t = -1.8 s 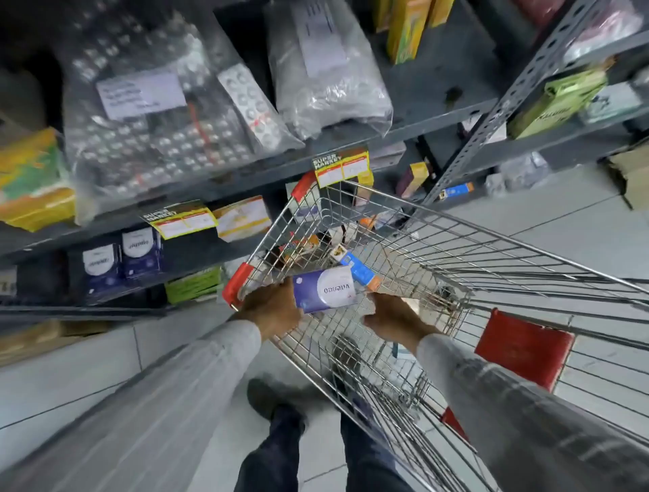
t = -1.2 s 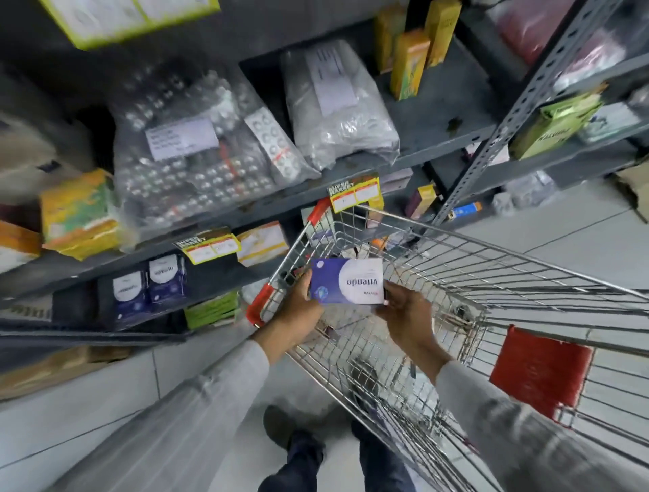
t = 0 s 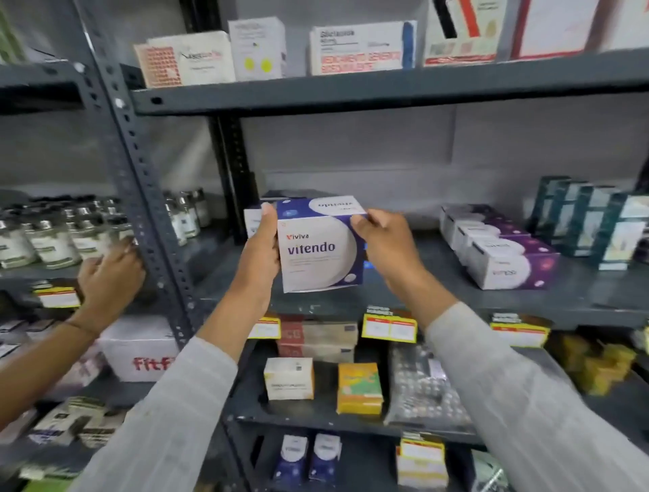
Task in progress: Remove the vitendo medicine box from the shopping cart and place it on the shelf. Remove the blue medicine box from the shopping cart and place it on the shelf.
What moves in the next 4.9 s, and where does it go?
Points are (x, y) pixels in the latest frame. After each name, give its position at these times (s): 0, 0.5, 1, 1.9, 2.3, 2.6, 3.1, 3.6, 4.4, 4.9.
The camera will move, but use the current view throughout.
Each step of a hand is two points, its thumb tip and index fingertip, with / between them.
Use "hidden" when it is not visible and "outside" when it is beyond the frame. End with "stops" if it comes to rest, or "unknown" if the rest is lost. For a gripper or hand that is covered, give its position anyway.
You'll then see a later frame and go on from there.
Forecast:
white and navy Vitendo box: (320, 244) (272, 252) stops
blue and orange Vivalyn box: outside outside outside outside outside outside (555, 431) (408, 272) (385, 274) (385, 274)
left hand: (271, 204)/(308, 217) (217, 221)/(251, 221) (276, 282)/(279, 268) outside outside outside (493, 437)/(474, 396) (363, 290)/(349, 276) (393, 325)/(382, 299) outside
right hand: (355, 216)/(347, 227) (292, 237)/(293, 228) (391, 301)/(385, 284) outside outside outside (603, 476)/(589, 426) (436, 281)/(424, 259) (467, 322)/(455, 303) outside

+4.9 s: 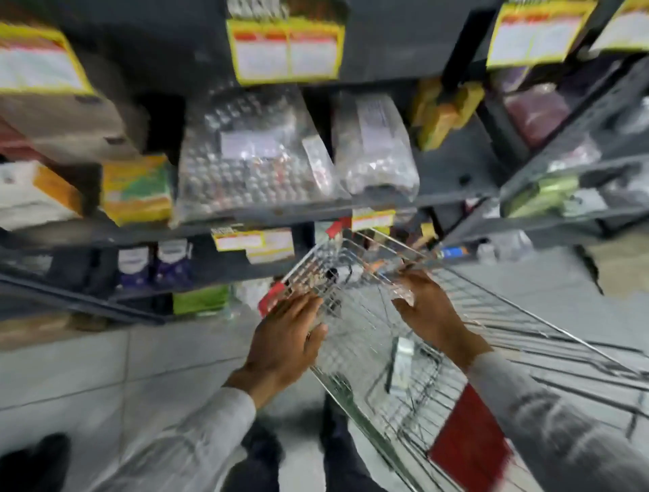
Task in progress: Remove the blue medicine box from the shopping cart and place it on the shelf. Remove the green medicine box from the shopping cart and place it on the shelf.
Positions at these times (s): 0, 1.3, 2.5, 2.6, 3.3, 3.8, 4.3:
teal green and white medicine box: (402, 365) (420, 324) outside outside outside outside outside
left hand: (324, 324)/(319, 297) (364, 335)/(358, 310) outside outside outside outside outside
right hand: (399, 305)/(393, 282) (407, 355)/(425, 343) outside outside outside outside outside

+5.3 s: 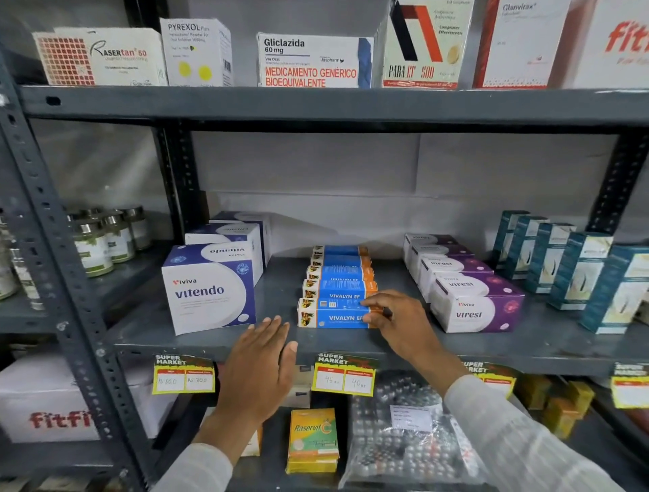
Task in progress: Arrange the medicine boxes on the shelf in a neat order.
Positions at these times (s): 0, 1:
left hand: (291, 343)/(286, 325) (165, 287)/(167, 276)
right hand: (365, 315)/(362, 301) (240, 282)/(257, 260)

